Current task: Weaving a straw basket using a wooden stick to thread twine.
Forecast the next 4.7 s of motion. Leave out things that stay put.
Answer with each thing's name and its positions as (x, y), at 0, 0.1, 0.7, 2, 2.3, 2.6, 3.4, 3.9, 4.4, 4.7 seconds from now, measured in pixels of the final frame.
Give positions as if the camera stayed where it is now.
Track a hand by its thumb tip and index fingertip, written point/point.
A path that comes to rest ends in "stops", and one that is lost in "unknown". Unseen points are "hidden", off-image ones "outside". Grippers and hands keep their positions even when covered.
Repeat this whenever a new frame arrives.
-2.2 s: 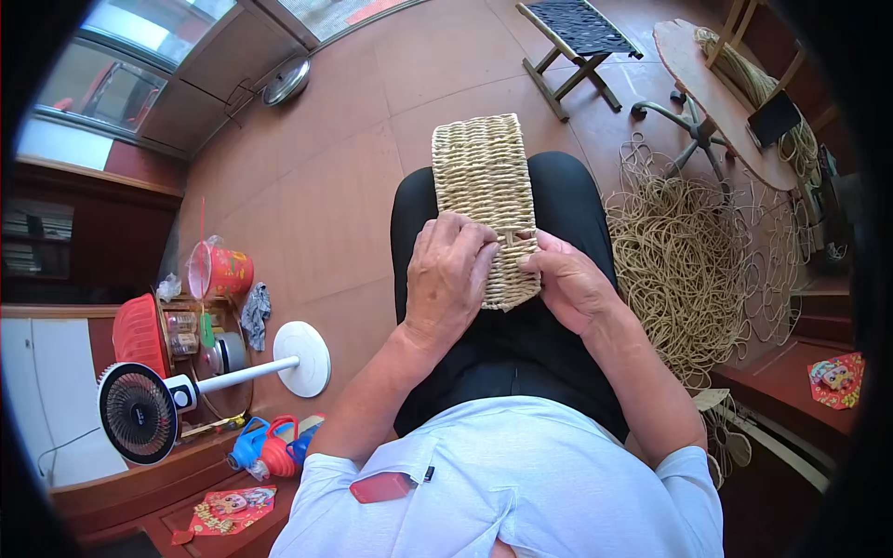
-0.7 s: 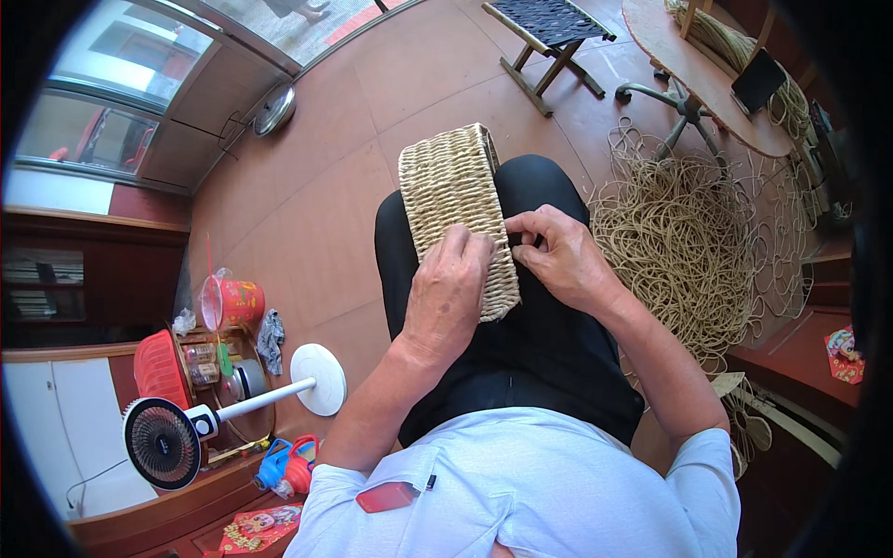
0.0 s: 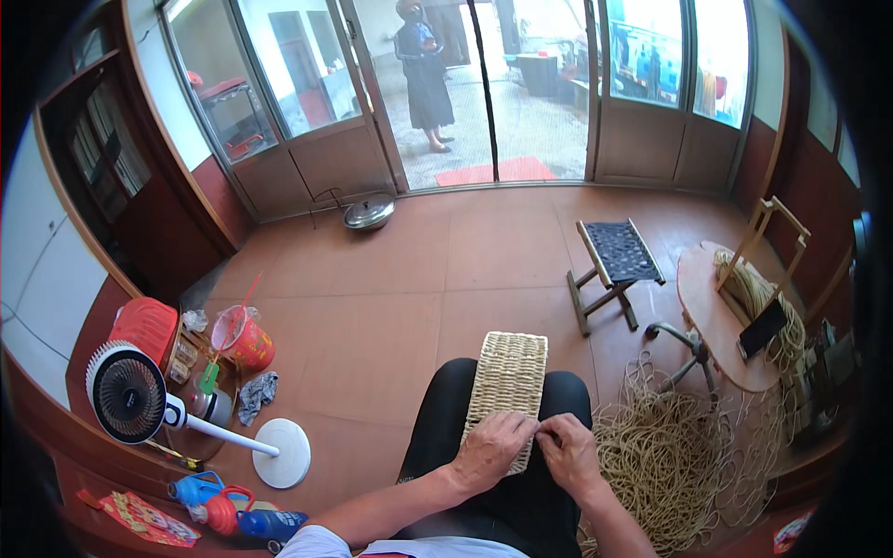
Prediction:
left hand: (524, 437)/(532, 425) (525, 435)/(532, 425) (479, 431)/(484, 424) (523, 439)/(527, 434) (534, 436)/(536, 429) (538, 437)/(537, 432) (521, 435)/(517, 431) stops
right hand: (542, 436)/(543, 430) (545, 436)/(546, 430) (556, 438)/(558, 437) (557, 442)/(557, 444) (554, 440)/(558, 440) (553, 438)/(556, 434) (536, 430)/(530, 411) (533, 432)/(533, 423) (532, 433)/(529, 426) (531, 434)/(526, 425)

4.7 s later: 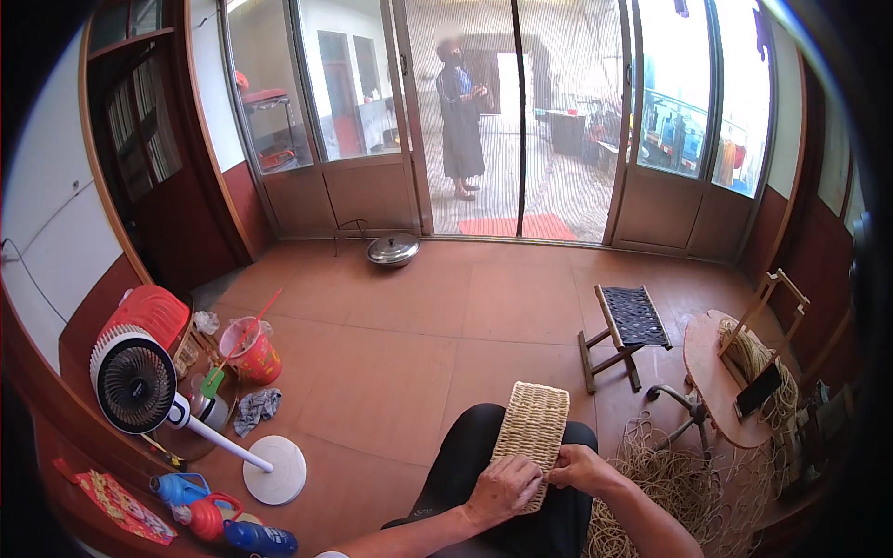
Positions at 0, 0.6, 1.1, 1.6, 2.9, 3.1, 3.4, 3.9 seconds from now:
left hand: (540, 479)/(534, 477) (537, 484)/(539, 476) (521, 502)/(537, 477) (526, 500)/(541, 474) (520, 507)/(537, 480) (519, 507)/(536, 481) (522, 505)/(536, 479) (529, 492)/(537, 476)

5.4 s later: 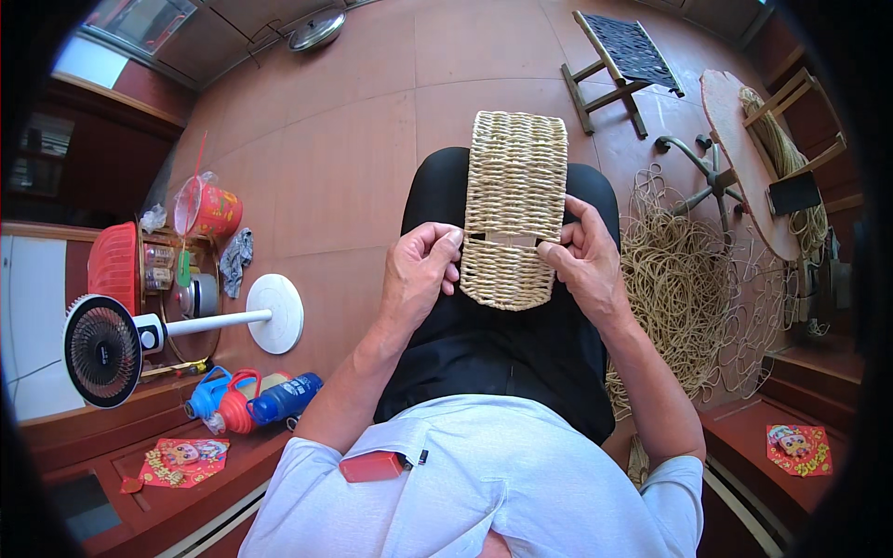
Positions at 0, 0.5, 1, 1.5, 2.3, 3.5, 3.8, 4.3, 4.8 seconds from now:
left hand: (457, 231)/(464, 240) (459, 228)/(464, 233) (461, 230)/(470, 238) (472, 229)/(484, 233) (464, 234)/(458, 235) (451, 232)/(446, 231) (458, 231)/(447, 229) (463, 233)/(456, 228) (460, 232)/(458, 226)
right hand: (544, 246)/(554, 201) (545, 245)/(558, 200) (560, 239)/(576, 196) (522, 238)/(520, 224) (563, 242)/(571, 214) (550, 253)/(561, 218) (521, 249)/(515, 234) (481, 248)/(479, 237) (479, 233)/(490, 231)

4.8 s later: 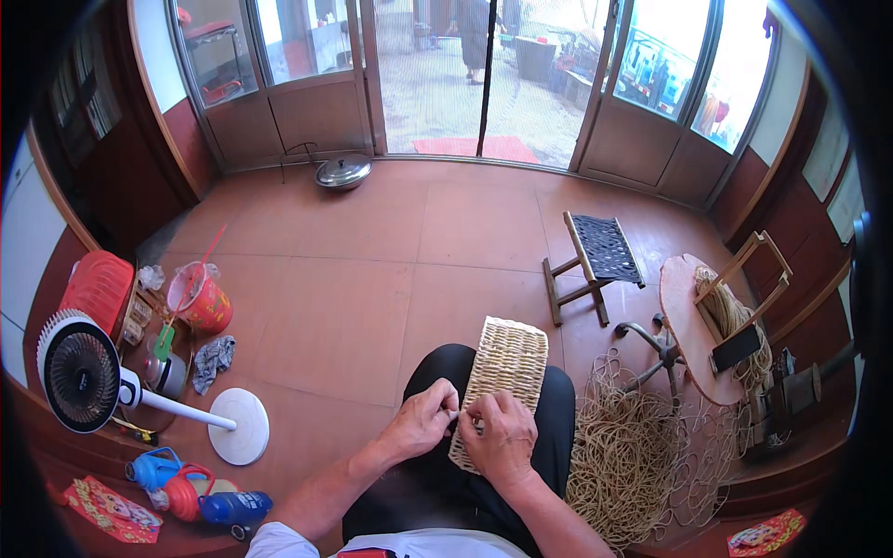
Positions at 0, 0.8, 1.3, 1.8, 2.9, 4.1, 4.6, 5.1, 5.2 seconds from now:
left hand: (449, 411)/(449, 406) (452, 431)/(453, 409) (455, 426)/(456, 409) (460, 419)/(463, 407) (462, 417)/(468, 413) (464, 417)/(469, 421) (460, 415)/(458, 422) (463, 413)/(469, 417) (461, 416)/(467, 417)
right hand: (466, 414)/(476, 414) (463, 409)/(470, 406) (467, 411)/(474, 407) (477, 412)/(483, 408) (477, 438)/(477, 422) (460, 451)/(470, 415) (478, 437)/(465, 411) (533, 426)/(542, 396) (530, 434)/(540, 406)

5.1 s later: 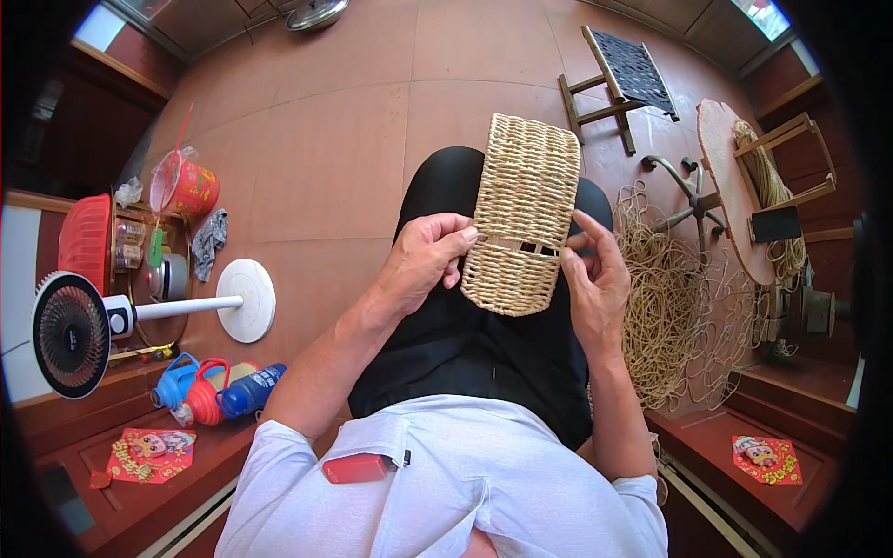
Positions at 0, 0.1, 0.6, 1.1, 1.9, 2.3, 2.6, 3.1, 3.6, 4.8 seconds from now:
long strand of straw twine: hidden hidden hidden hidden hidden hidden hidden (641, 294) (685, 268) (485, 316)
left hand: (475, 233)/(484, 238) (473, 237)/(482, 238) (466, 234)/(467, 240) (448, 227)/(445, 239) (382, 179)/(392, 190) (389, 210)/(396, 220) (399, 217)/(406, 225) (407, 191)/(422, 205) (634, 349)/(642, 307) (202, 177)/(202, 197)
right hand: (564, 252)/(573, 214) (560, 263)/(571, 228) (548, 265)/(564, 233) (542, 264)/(548, 236) (600, 301)/(608, 289) (590, 299)/(594, 290) (592, 297)/(598, 292) (639, 291)/(643, 284) (677, 302)/(686, 283) (741, 358)/(736, 352)

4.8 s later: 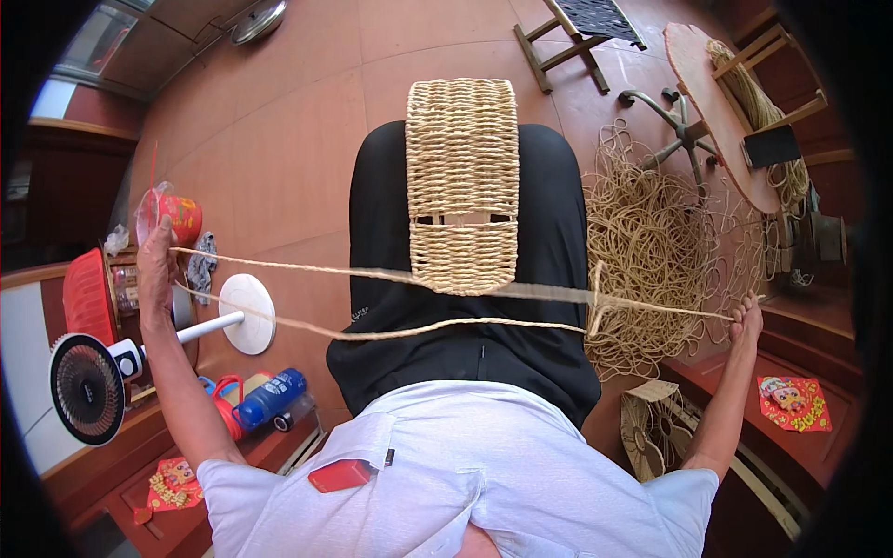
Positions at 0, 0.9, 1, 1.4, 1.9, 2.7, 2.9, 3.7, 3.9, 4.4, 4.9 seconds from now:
long strand of straw twine: (460, 290) (458, 326) (461, 321) (439, 318) (447, 307) (411, 287) (394, 282) (374, 245) (398, 234) (359, 121) (420, 162)
left hand: (165, 216)/(170, 234) (170, 203)/(172, 200) (272, 235)/(282, 232) (335, 265)/(352, 268) (308, 292)/(313, 264) (378, 270)/(372, 249) (322, 261)/(326, 261) (241, 205)/(256, 207) (265, 194)/(269, 189) (147, 195)/(155, 185) (145, 205)/(148, 202)
right hand: (756, 294)/(750, 288) (753, 277)/(748, 272) (753, 262)/(746, 256) (749, 246)/(749, 231) (684, 214)/(678, 215) (672, 195)/(669, 201) (699, 187)/(692, 190) unknown

